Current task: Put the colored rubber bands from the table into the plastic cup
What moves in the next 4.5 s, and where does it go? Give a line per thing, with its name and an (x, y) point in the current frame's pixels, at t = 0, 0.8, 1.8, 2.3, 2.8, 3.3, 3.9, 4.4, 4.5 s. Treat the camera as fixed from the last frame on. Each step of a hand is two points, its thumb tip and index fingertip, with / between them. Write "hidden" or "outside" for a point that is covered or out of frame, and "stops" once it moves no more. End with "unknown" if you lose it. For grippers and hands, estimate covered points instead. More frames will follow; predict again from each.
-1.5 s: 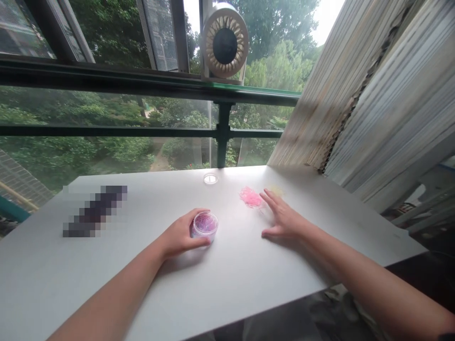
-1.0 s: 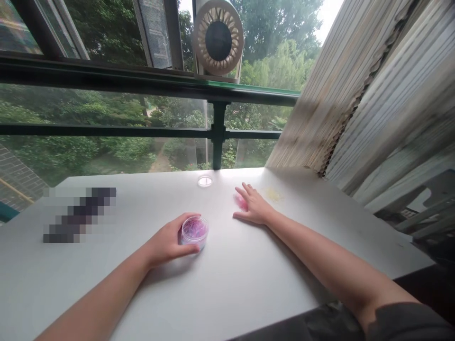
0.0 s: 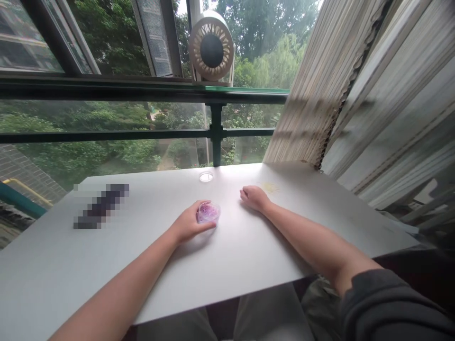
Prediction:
clear plastic cup: (208, 215) (231, 210) stops
pink rubber bands: (243, 195) (234, 194) (230, 206) stops
left hand: (215, 223)/(211, 204) (243, 220)/(234, 201) (241, 219)/(234, 206) (241, 219)/(233, 204) (241, 218)/(233, 204) (239, 216)/(231, 206) (233, 210)/(230, 197) (234, 217)/(234, 207) (233, 217)/(234, 209)
right hand: (242, 192)/(249, 197) (237, 180)/(242, 191) (235, 199)/(231, 203) (235, 201)/(231, 200) (226, 195)/(230, 206) (229, 186)/(224, 190) (235, 184)/(228, 185) (234, 171)/(232, 173) (241, 173)/(240, 174)

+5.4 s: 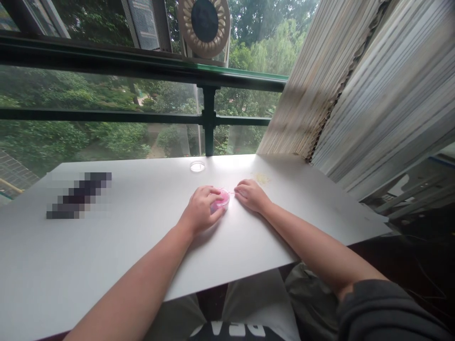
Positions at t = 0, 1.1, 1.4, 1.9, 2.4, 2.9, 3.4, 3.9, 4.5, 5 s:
left hand: (223, 209)/(225, 200) (224, 209)/(227, 197) (223, 207)/(223, 189) (223, 209)/(216, 184) (200, 192)/(206, 188) (211, 192)/(215, 193) (214, 194)/(221, 191) (213, 198)/(223, 192) (210, 196)/(216, 188) (218, 195)/(217, 190)
right hand: (236, 195)/(234, 193) (250, 215)/(247, 205) (247, 211)/(242, 215) (245, 198)/(243, 200) (226, 193)/(220, 195) (228, 182)/(223, 185) (246, 202)/(242, 192) (256, 220)/(255, 223) (252, 211)/(251, 212) (226, 193)/(223, 194)

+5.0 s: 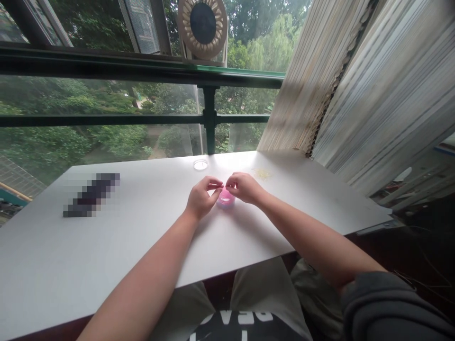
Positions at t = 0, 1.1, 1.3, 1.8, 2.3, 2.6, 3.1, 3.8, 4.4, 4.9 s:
left hand: (222, 190)/(221, 185) (223, 205)/(232, 193) (223, 207)/(234, 196) (225, 200)/(229, 199) (219, 203)/(228, 197) (212, 203)/(226, 195) (201, 193)/(208, 186) (207, 194)/(208, 196) (207, 192)/(209, 194) (225, 197)/(225, 197)
right hand: (229, 188)/(227, 190) (240, 199)/(233, 199) (240, 199)/(235, 201) (238, 191)/(239, 191) (227, 183)/(221, 177) (213, 184)/(211, 183) (217, 183)/(216, 183) (226, 180)/(225, 182) (232, 206)/(229, 202) (236, 206)/(229, 203)

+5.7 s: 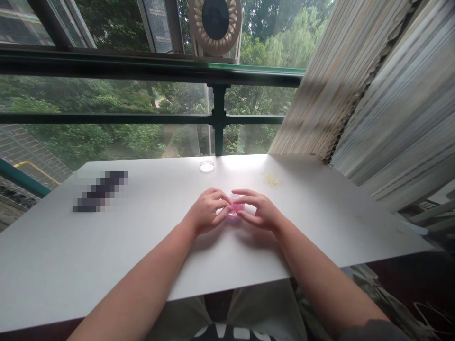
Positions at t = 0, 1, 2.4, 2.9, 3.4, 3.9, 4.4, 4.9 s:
left hand: (230, 210)/(234, 211) (222, 209)/(232, 206) (223, 209)/(234, 200) (223, 209)/(231, 200) (232, 220)/(230, 193) stops
right hand: (239, 214)/(232, 205) (254, 201)/(248, 205) (241, 212)/(238, 189) (240, 214)/(238, 189) (236, 219)/(235, 189) (269, 194)/(280, 172) (262, 179)/(262, 178) (266, 177)/(272, 186)

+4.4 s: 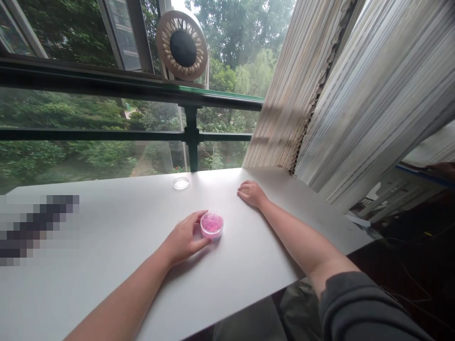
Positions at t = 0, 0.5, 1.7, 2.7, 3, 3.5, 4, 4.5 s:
pink rubber bands: (212, 224) (210, 225) (211, 227) (210, 233) (209, 232) (209, 231) (210, 230) (211, 227)
yellow rubber bands: hidden hidden (219, 207) hidden hidden (210, 224) stops
left hand: (211, 238)/(209, 214) (210, 240)/(207, 215) (214, 242)/(212, 217) (213, 242)/(210, 227) (212, 241)/(211, 226) (213, 241)/(211, 224) (212, 240)/(211, 215) (209, 240)/(211, 212)
right hand: (238, 193)/(238, 192) (242, 191)/(248, 199) (223, 183)/(223, 205) (201, 212)/(214, 223) (197, 218)/(213, 222) (198, 209)/(211, 221) (211, 203)/(207, 209) (207, 198)/(206, 198)

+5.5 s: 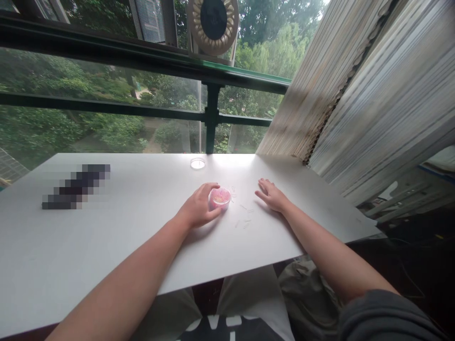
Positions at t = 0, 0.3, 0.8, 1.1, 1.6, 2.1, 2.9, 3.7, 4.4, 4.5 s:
left hand: (221, 209)/(221, 188) (222, 208)/(224, 192) (210, 203)/(218, 187) (211, 202)/(219, 181) stops
right hand: (255, 193)/(257, 182) (246, 189)/(242, 185) (235, 180)/(229, 186) (248, 168)/(242, 173) (254, 187)/(257, 177) (241, 207)/(236, 191) (237, 206)/(231, 208) (262, 192)/(254, 189) (246, 220)/(237, 208) (248, 216)/(238, 211)

